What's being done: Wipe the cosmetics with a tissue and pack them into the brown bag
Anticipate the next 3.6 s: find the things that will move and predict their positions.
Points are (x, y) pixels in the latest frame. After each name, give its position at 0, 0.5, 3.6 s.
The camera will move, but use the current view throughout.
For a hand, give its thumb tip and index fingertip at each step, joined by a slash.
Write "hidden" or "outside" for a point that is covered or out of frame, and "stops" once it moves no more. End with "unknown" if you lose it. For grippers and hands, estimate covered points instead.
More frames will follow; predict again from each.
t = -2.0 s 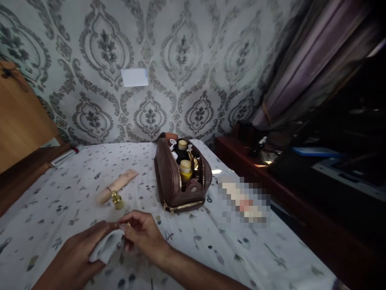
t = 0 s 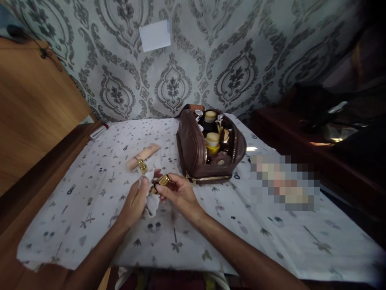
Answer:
white tissue: (151, 200) (151, 190) hidden
small dark bottle with gold cap: (160, 184) (165, 180) (228, 144)
left hand: (149, 174)/(161, 175) (156, 182)/(157, 181) unknown
right hand: (153, 189)/(159, 190) (165, 175)/(161, 176) (235, 137)/(229, 136)

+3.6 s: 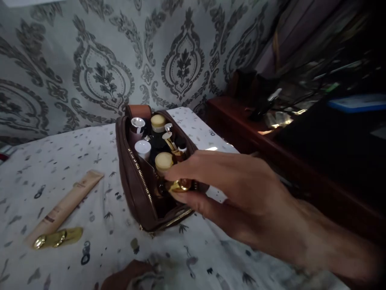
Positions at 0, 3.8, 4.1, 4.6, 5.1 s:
white tissue: hidden hidden outside (41, 226) (26, 252)
small yellow bottle with gold cap: (59, 238) (59, 238) (59, 238) (59, 238) (46, 255)
right hand: (181, 187)/(172, 187) (155, 180)/(151, 175) (154, 185)/(148, 182) outside (65, 237)/(59, 237)

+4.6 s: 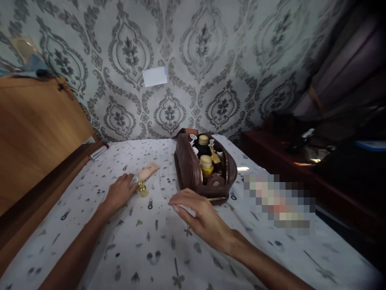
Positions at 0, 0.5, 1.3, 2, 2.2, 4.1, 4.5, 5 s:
white tissue: (134, 180) (134, 186) (134, 199) (140, 211) (148, 215) hidden (212, 211) (208, 214)
small yellow bottle with gold cap: (143, 188) (143, 190) (143, 194) (152, 206) (160, 206) (213, 168) hidden hidden
left hand: (138, 182)/(135, 181) (146, 181)/(146, 182) (135, 181)/(147, 186) (145, 197)/(150, 206) (153, 204)/(155, 204) unknown
right hand: (175, 206)/(168, 210) (144, 191)/(140, 190) (135, 201)/(138, 193) (155, 204)/(157, 197) (166, 199)/(170, 199) (214, 170)/(210, 172) (211, 183)/(215, 187) (208, 182)/(209, 184)

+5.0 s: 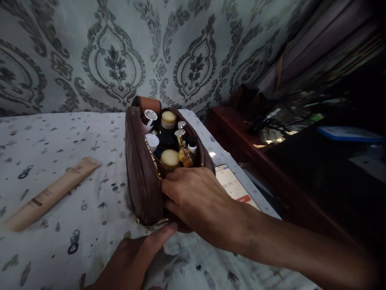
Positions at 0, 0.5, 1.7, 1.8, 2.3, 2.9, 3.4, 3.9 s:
white tissue: (163, 270) (160, 265) (159, 267) (158, 268) (157, 270) (155, 266) (156, 265) (156, 260)
left hand: (167, 259)/(175, 216) (158, 266)/(167, 215) (154, 272)/(169, 224) (155, 271)/(170, 221) (157, 271)/(169, 223) (151, 267)/(169, 223) (147, 264)/(168, 223) (148, 262)/(161, 219)
right hand: (168, 197)/(170, 203) (173, 202)/(179, 205) (184, 181)/(178, 189) (182, 185)/(175, 191) (166, 195)/(177, 202) (181, 187)/(180, 194) (180, 188)/(186, 194) (162, 188)/(167, 193)

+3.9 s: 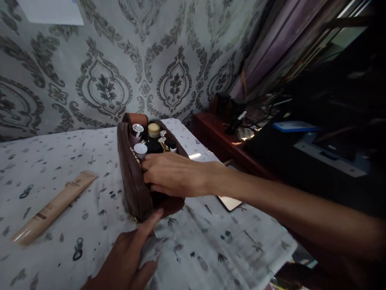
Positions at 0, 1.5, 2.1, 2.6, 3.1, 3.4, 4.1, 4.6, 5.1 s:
white tissue: (154, 248) (156, 248) (155, 248) (132, 239) (63, 197) (48, 204) (33, 246) (1, 231) (13, 268)
beige cosmetic tube: (55, 208) (55, 208) (55, 208) (55, 208) (72, 193) (62, 196) (79, 245) (74, 257) (85, 258)
left hand: (148, 252)/(155, 213) (154, 243)/(159, 207) (153, 242)/(158, 206) (132, 243)/(141, 215) (66, 203)/(60, 192) (58, 200)/(51, 198) (33, 233)/(54, 219) outside/(27, 212) (60, 228)/(67, 208)
right hand: (152, 184)/(157, 189) (159, 195)/(157, 193) (175, 184)/(175, 191) (167, 190)/(165, 195) outside (88, 274)/(81, 280) outside/(86, 259) outside/(93, 287) (99, 281)/(86, 270)

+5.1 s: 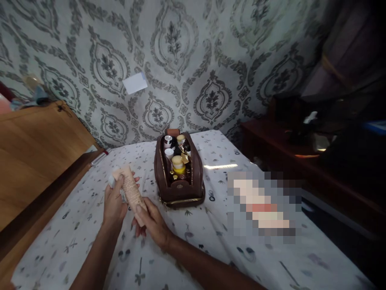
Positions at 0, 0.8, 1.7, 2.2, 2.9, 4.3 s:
white tissue: (115, 182) (107, 180) (125, 192) (106, 184) (114, 196) (122, 189)
beige cosmetic tube: (132, 193) (131, 197) (136, 196) (126, 201) (126, 200) (145, 185)
left hand: (127, 173)/(130, 173) (115, 173)/(116, 172) (132, 199)/(122, 183) (113, 181)/(111, 177) (107, 183)/(120, 179) (128, 187)/(126, 171)
right hand: (136, 207)/(133, 205) (137, 219)/(131, 199) (136, 215)/(140, 194) (131, 225)/(123, 208) (129, 215)/(127, 209) (137, 219)/(145, 210)

